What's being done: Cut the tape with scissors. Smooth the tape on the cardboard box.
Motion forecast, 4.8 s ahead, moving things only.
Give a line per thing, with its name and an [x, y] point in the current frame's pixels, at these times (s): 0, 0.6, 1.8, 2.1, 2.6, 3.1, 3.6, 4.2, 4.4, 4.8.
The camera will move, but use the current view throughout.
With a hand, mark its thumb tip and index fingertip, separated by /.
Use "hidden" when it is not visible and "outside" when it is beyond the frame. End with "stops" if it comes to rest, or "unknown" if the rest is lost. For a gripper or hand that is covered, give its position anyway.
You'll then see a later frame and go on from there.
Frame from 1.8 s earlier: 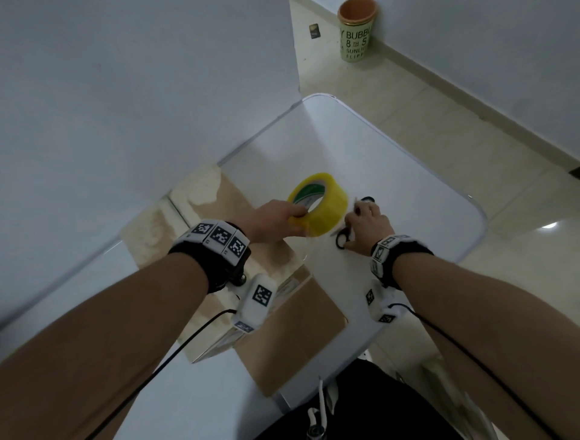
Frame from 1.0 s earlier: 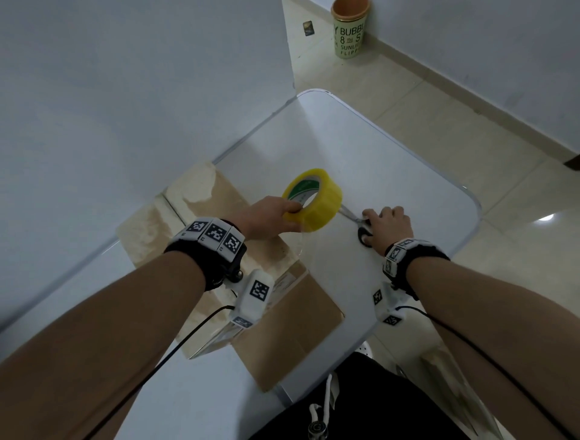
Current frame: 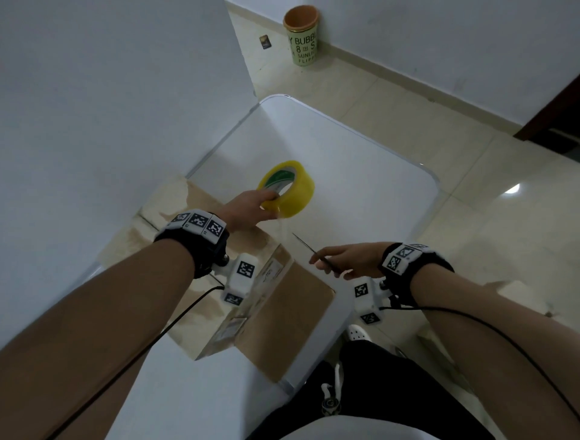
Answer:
yellow tape roll: [286, 189] [284, 187] [269, 183] [283, 173] [376, 188] [372, 195] stops
black-handled scissors: [319, 256] [304, 239] [322, 200] [321, 208] stops
left hand: [278, 214]/[278, 206] [279, 217]/[279, 203] [272, 205]/[273, 194] [271, 198]/[278, 191] [259, 198]/[267, 186] [211, 251]/[210, 246] [207, 349]/[196, 326] [247, 310]/[234, 310] [263, 293]/[246, 294] [265, 292]/[244, 297]
right hand: [318, 263]/[311, 264] [307, 255]/[296, 249] [329, 201]/[325, 193] [299, 196]/[285, 184] [366, 207]/[368, 199] [283, 210]/[281, 217] [263, 250]/[259, 259] [263, 273]/[258, 286] [266, 278]/[259, 279] [272, 277]/[268, 281]

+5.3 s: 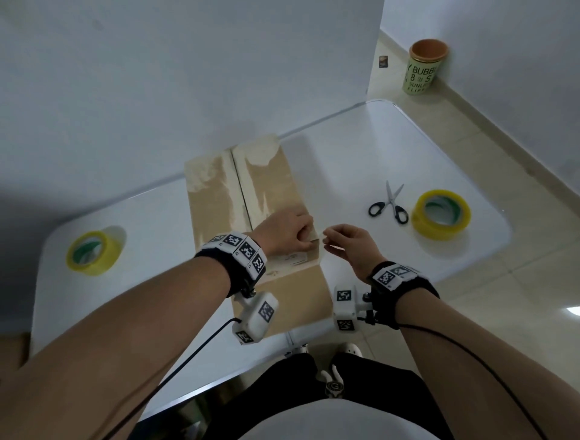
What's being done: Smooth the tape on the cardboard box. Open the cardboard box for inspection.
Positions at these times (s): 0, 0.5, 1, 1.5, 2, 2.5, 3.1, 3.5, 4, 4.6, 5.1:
cardboard box: [252, 210] [252, 210] [252, 210] [252, 210] [252, 210] [252, 210] [252, 210] [253, 212] [255, 211] [262, 188] [256, 191]
left hand: [313, 243]/[299, 236] [312, 242]/[298, 235] [314, 242]/[299, 235] [314, 246]/[299, 236] [303, 245]/[297, 223] [300, 229]/[293, 223] [280, 251]/[286, 255] [216, 275]/[219, 274] [203, 244]/[211, 248] [229, 153]/[209, 180] [271, 203]/[278, 182]
right hand: [326, 232]/[325, 234] [315, 230]/[315, 232] [347, 244]/[341, 233] [327, 239]/[316, 229] [322, 224]/[306, 229] [311, 229]/[307, 229] [300, 220]/[303, 223] [298, 221]/[302, 219] [295, 220]/[297, 227] [325, 219]/[315, 227] [303, 202]/[308, 204]

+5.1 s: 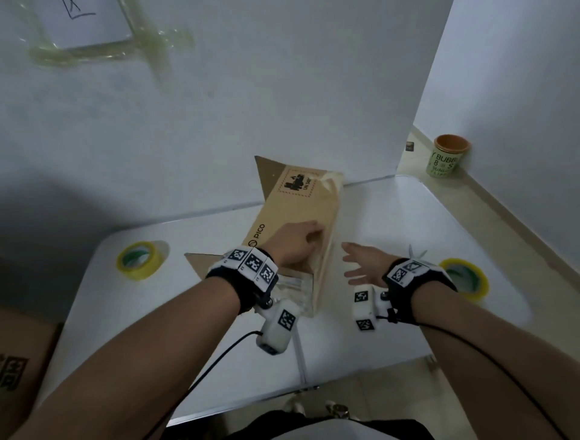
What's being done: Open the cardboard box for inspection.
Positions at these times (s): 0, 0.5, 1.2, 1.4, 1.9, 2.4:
cardboard box: [295, 231] [294, 237] [295, 227] [281, 239] [282, 255] [282, 257]
left hand: [315, 239]/[322, 223] [272, 228]/[257, 239] [290, 234]/[285, 228] [267, 265]/[269, 255] [245, 297]/[245, 282] [248, 294]/[251, 291]
right hand: [340, 243]/[341, 248] [316, 232]/[319, 246] [341, 243]/[339, 248] [349, 237]/[340, 241] [314, 260]/[329, 261] [333, 248]/[332, 238]

